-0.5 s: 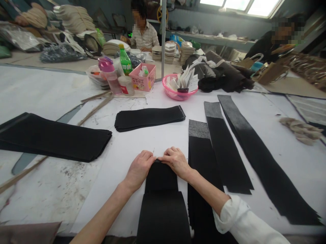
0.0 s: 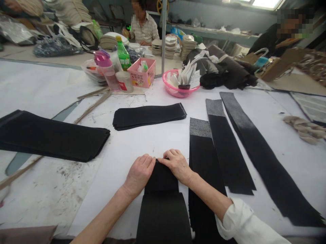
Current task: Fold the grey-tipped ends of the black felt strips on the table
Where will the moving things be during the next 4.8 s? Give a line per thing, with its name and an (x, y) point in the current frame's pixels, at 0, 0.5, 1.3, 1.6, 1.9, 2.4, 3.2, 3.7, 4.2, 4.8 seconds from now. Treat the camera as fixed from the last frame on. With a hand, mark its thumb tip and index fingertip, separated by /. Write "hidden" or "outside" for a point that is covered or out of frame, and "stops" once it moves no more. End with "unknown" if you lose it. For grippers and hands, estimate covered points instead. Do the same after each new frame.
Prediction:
left hand: (152, 164)/(156, 160) (150, 167)/(154, 159) (154, 167)/(160, 160) (154, 168)/(162, 158) (156, 168)/(163, 160) (158, 168)/(166, 159) (161, 167)/(170, 159) (163, 167)/(171, 159) stops
right hand: (162, 162)/(158, 160) (163, 162)/(159, 160) (163, 162)/(160, 160) (168, 161)/(166, 161) (168, 162)/(165, 161) (173, 161)/(172, 161) (175, 161)/(173, 161) (176, 161)/(175, 161) (180, 162)/(175, 161) (184, 160)/(176, 158)

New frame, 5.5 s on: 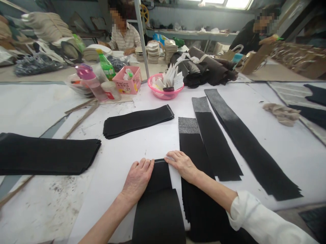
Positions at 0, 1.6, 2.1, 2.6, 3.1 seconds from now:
black felt strip with folded end: (158, 199) hidden hidden (152, 193) (157, 191)

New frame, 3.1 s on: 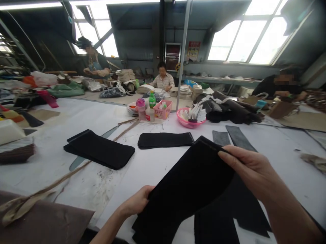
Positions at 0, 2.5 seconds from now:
black felt strip with folded end: (183, 188) (164, 140)
grey-tipped black felt strip: (214, 220) (215, 191)
left hand: (160, 205)/(163, 203) (164, 163)/(164, 160)
right hand: (218, 156)/(214, 158) (209, 178)/(210, 175)

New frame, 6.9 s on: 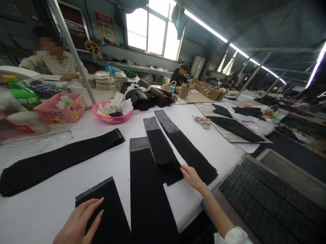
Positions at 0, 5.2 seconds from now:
grey-tipped black felt strip: (104, 220) (84, 213)
shorter grey-tipped black felt strip: (162, 149) outside
left hand: (101, 215)/(102, 200) (94, 230)/(102, 212)
right hand: (181, 168)/(183, 175) outside

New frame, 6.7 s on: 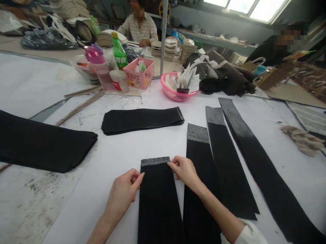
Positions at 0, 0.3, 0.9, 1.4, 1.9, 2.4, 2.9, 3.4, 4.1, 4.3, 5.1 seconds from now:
shorter grey-tipped black felt strip: (160, 205) (159, 203) (159, 202) (160, 198) (160, 198) (159, 200) (159, 203) (160, 208) stops
left hand: (145, 174)/(140, 184) (143, 172)/(139, 183) (143, 171)/(139, 181) (145, 172)/(139, 183) (145, 171)/(140, 182) (144, 170)/(140, 181) (144, 171)/(139, 182) (146, 175)/(152, 165) (142, 180)/(150, 168) (142, 180)/(149, 168) (142, 175)/(150, 167)
right hand: (170, 163)/(173, 168) (170, 162)/(173, 168) (169, 161)/(173, 168) (171, 162)/(173, 168) (171, 161)/(173, 167) (169, 161)/(173, 167) (170, 162)/(173, 166) (170, 162)/(173, 163) (166, 166)/(162, 162) (167, 168)/(162, 162) (175, 166)/(172, 166)

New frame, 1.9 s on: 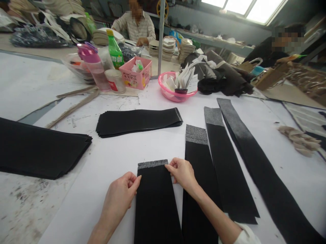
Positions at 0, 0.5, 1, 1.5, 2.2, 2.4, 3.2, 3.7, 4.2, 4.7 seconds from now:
grey-tipped black felt strip: (157, 202) (157, 202) (157, 202) (157, 202) (157, 202) (157, 202) (157, 202) (158, 225) stops
shorter grey-tipped black felt strip: (157, 205) (156, 207) (157, 210) (158, 215) (157, 217) (157, 216) (158, 216) (159, 220) stops
left hand: (141, 176)/(136, 188) (140, 175)/(136, 187) (141, 176)/(136, 188) (142, 180)/(149, 169) (138, 186)/(147, 172) (138, 186)/(146, 172) (139, 180)/(147, 172) (143, 171)/(144, 173) (142, 169)/(145, 165) (142, 168)/(143, 168)
right hand: (169, 165)/(171, 171) (167, 165)/(171, 171) (168, 165)/(171, 170) (168, 166)/(172, 167) (164, 170)/(160, 166) (165, 172)/(160, 166) (173, 170)/(170, 170) (151, 167)/(153, 163) (151, 167)/(152, 162) (152, 167)/(150, 165)

